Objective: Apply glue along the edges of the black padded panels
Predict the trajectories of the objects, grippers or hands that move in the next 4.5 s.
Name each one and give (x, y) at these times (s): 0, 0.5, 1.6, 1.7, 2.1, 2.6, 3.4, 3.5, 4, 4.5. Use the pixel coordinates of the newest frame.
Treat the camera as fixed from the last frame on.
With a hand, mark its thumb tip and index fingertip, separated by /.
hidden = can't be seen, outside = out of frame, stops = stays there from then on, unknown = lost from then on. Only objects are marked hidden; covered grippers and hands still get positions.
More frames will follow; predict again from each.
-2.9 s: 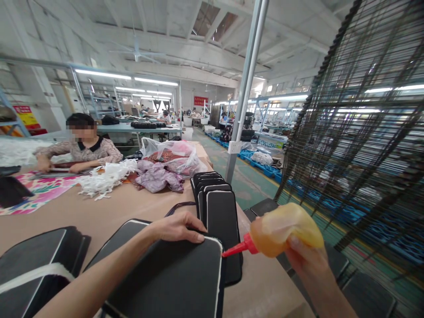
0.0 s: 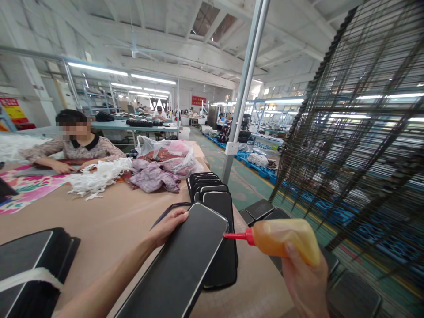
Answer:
yellow glue bottle with red nozzle: (282, 238) (270, 232) (261, 234) (262, 234) (262, 237) (258, 244) (253, 251) (252, 251) (249, 257) (249, 258)
black padded panel: (180, 265) (179, 266) (178, 267) (179, 267) (181, 264) (181, 263) (178, 261) (177, 261) (173, 261) (171, 253)
left hand: (191, 215)/(188, 219) (188, 215)/(187, 220) (190, 209)/(186, 215) (191, 208)/(187, 214) (191, 206)/(187, 212) (188, 204)/(185, 209) (180, 203)/(179, 208) (179, 204)/(177, 208) (174, 206)/(173, 209) (165, 209)/(165, 209)
right hand: (285, 239)/(292, 230) (276, 232)/(279, 223) (266, 233)/(269, 220) (267, 234)/(270, 220) (265, 239)/(269, 223) (263, 244)/(264, 226) (257, 254)/(258, 234) (257, 255)/(258, 235) (253, 260)/(255, 239) (254, 262)/(255, 240)

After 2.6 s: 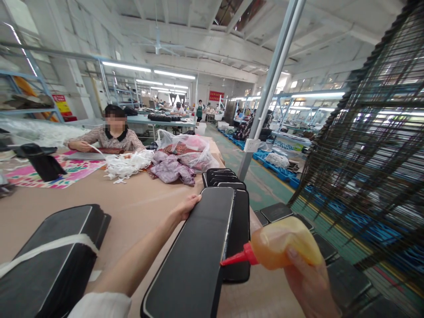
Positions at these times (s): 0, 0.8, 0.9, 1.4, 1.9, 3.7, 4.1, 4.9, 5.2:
yellow glue bottle with red nozzle: (281, 245) (274, 251) (274, 251) (270, 256) (269, 257) (258, 249) (258, 245) (344, 255) (374, 234)
black padded panel: (197, 250) (194, 248) (193, 247) (189, 247) (187, 240) (218, 214) (227, 219) (219, 229) (228, 256)
left hand: (206, 196)/(202, 200) (198, 195)/(196, 199) (197, 195)/(195, 199) (191, 197)/(191, 199) (183, 198)/(183, 199) (187, 228)/(189, 218) (209, 241)/(207, 233) (223, 212)/(232, 198) (226, 235)/(242, 220)
right hand: (287, 245)/(289, 228) (280, 255)/(281, 236) (280, 256)/(281, 236) (275, 260)/(277, 240) (276, 262)/(277, 241) (271, 251)/(256, 238) (267, 247)/(255, 240) (369, 256)/(339, 238) (399, 239)/(392, 221)

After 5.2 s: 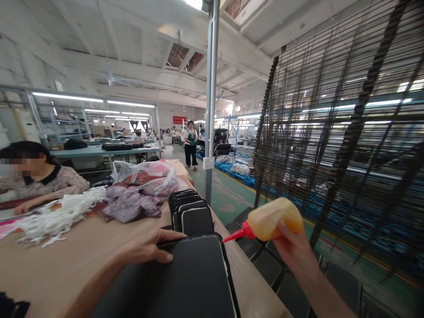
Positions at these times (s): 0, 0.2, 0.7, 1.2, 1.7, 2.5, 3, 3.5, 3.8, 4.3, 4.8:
yellow glue bottle with red nozzle: (272, 220) (270, 223) (276, 237) (276, 245) (277, 249) (279, 253) (286, 263) (282, 258) (276, 256) (267, 255) (259, 258)
black padded panel: (176, 287) (173, 295) (168, 305) (166, 305) (167, 300) (162, 298) (165, 290) (179, 278) (184, 275) stops
left hand: (172, 264)/(192, 242) (172, 267)/(191, 246) (173, 269)/(193, 248) (172, 269)/(192, 249) (172, 264)/(190, 246) (167, 262)/(185, 244) (166, 259)/(181, 238) (175, 254)/(184, 236) (180, 250)/(188, 234) (184, 246)/(189, 232) (183, 244)/(188, 232)
right hand: (279, 219)/(279, 207) (277, 225)/(279, 210) (284, 239)/(282, 220) (288, 248)/(275, 218) (288, 251)/(272, 224) (288, 255)/(283, 230) (290, 269)/(296, 252) (286, 263)/(296, 251) (280, 258)/(291, 245) (272, 256)/(279, 243) (261, 260)/(268, 244)

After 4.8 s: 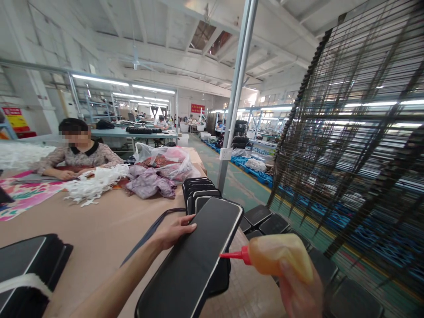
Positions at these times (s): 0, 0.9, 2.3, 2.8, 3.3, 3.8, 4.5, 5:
yellow glue bottle with red nozzle: (277, 255) (254, 263) (238, 238) (205, 207) (199, 221) (207, 218) (217, 214) (207, 242)
black padded panel: (197, 256) (184, 269) (168, 252) (161, 242) (157, 234) (156, 226) (154, 235) (156, 236)
left hand: (198, 226)/(202, 216) (189, 226)/(194, 219) (169, 218)/(172, 212) (155, 227)/(162, 213) (147, 225)/(157, 210) (147, 214)/(154, 199) (150, 209)/(155, 200) (150, 211)/(156, 201)
right hand: (281, 258)/(288, 243) (257, 268)/(261, 249) (242, 232)/(242, 224) (209, 205)/(215, 198) (204, 215)/(207, 211) unknown

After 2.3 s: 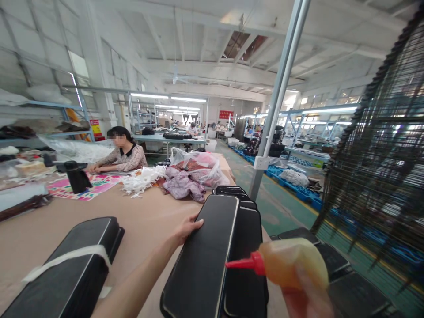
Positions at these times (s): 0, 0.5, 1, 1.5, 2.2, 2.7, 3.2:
yellow glue bottle with red nozzle: (289, 263) (247, 218) (240, 232) (248, 231) (260, 229) (248, 257) (257, 223)
black padded panel: (205, 256) (198, 244) (195, 236) (195, 227) (193, 236) (194, 237) (197, 240)
left hand: (207, 223)/(207, 216) (193, 228)/(198, 216) (187, 224)/(195, 212) (188, 214)/(192, 201) (190, 210)/(193, 202) (189, 212)/(194, 203) (193, 220)/(200, 205)
right hand: (295, 258)/(291, 247) (252, 217)/(257, 210) (246, 228)/(248, 223) unknown

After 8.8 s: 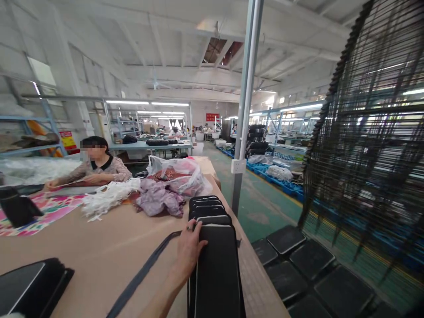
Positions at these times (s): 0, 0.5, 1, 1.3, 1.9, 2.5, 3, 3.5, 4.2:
yellow glue bottle with red nozzle: hidden hidden (415, 316) (303, 260) (191, 282) (198, 304) (219, 311) (238, 301) (237, 277)
black padded panel: (217, 269) (225, 290) outside outside outside outside outside outside outside
left hand: (202, 239)/(202, 222) (212, 272)/(209, 260) (222, 314)/(229, 295) outside outside outside outside outside outside

